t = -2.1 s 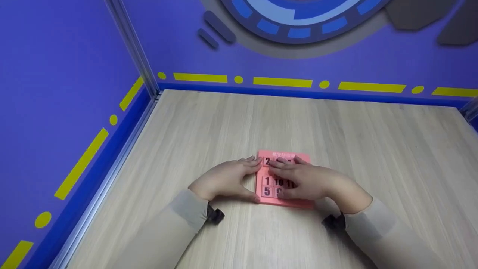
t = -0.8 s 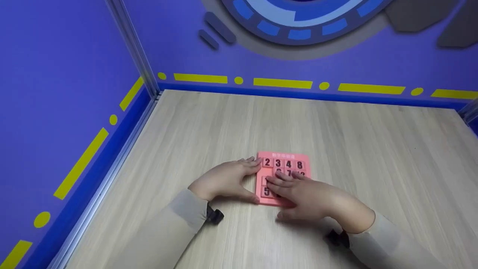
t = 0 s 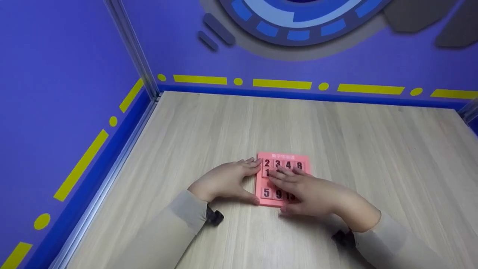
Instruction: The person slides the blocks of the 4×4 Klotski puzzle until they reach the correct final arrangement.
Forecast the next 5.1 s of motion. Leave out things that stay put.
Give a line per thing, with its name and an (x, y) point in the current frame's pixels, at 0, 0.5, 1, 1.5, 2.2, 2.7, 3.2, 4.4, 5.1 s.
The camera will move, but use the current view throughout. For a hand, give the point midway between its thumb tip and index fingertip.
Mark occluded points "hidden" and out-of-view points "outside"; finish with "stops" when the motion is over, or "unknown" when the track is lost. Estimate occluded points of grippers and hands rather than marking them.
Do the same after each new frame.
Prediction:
pink tile number 5: (267, 193) (267, 193) (267, 188) (267, 183) stops
pink tile number 9: (279, 194) hidden hidden hidden (278, 194) (266, 192) stops
pink tile number 13: (290, 196) hidden hidden hidden hidden hidden hidden (280, 194) (278, 194)
right hand: (277, 197) (276, 216) (275, 211) (276, 202) (287, 215) (276, 213) (288, 212) (285, 217) (292, 212)

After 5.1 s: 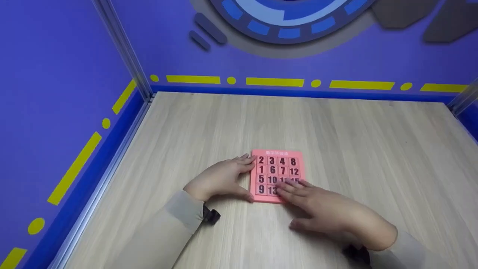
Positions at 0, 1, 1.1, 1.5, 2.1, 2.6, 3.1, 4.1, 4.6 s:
pink tile number 15: (295, 182) (295, 182) (295, 182) (295, 182) (296, 182) (296, 190) stops
pink tile number 12: (294, 172) (294, 172) (294, 172) (294, 172) (294, 172) (294, 172) (294, 172) (295, 178) (295, 181)
right hand: (287, 209) (300, 212) (298, 212) (294, 210) (298, 194) (298, 203) (298, 203) (298, 196) (298, 200)

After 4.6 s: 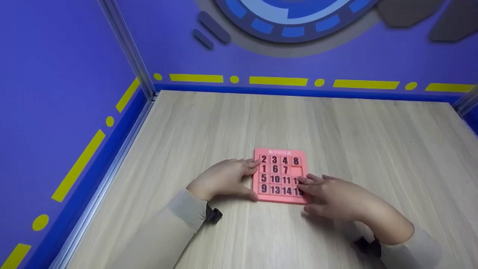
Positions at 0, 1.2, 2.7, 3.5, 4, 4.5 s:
pink tile number 8: (296, 161) (297, 169) hidden (297, 172) hidden hidden
right hand: (301, 200) (297, 182) (288, 172) (283, 173) (278, 176) (284, 175)

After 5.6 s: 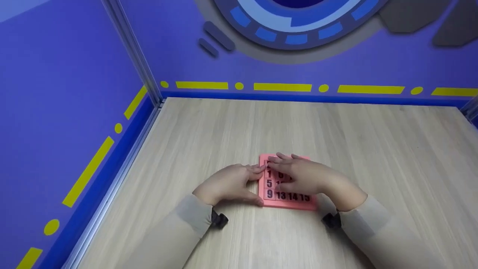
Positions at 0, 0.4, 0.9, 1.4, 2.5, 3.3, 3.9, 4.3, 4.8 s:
pink tile number 1: (270, 174) (270, 174) (270, 174) (270, 174) (269, 172) (269, 164) stops
pink tile number 5: (270, 184) (270, 184) (270, 184) (270, 184) (270, 184) (270, 184) (269, 183) (269, 179) (269, 174)
pink tile number 2: (270, 164) (269, 165) (272, 165) (279, 165) stops
right hand: (274, 177) (274, 180) (278, 179) (286, 180) (276, 191) (277, 181) (277, 202) (276, 198) (277, 192)

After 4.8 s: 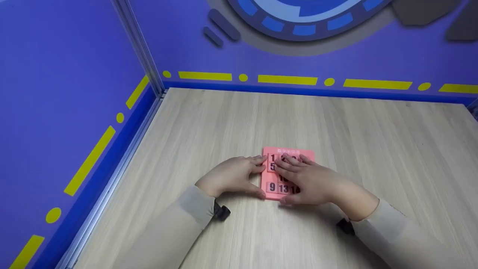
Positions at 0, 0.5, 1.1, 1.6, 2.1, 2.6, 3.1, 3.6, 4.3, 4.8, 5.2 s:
pink tile number 9: (273, 187) (272, 187) (272, 185) (273, 177) stops
pink tile number 13: (284, 189) hidden hidden hidden (284, 189) (280, 188) (271, 187) stops
right hand: (280, 186) (280, 209) (279, 209) (279, 198) (292, 207) (288, 210) (282, 209) (301, 211) (299, 210) (298, 209) (303, 209)

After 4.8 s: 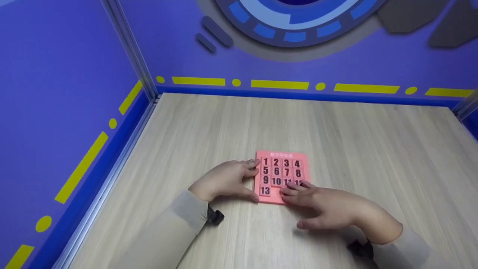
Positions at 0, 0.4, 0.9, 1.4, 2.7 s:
right hand: (291, 212) (296, 211) (290, 214) (302, 208) (301, 216)

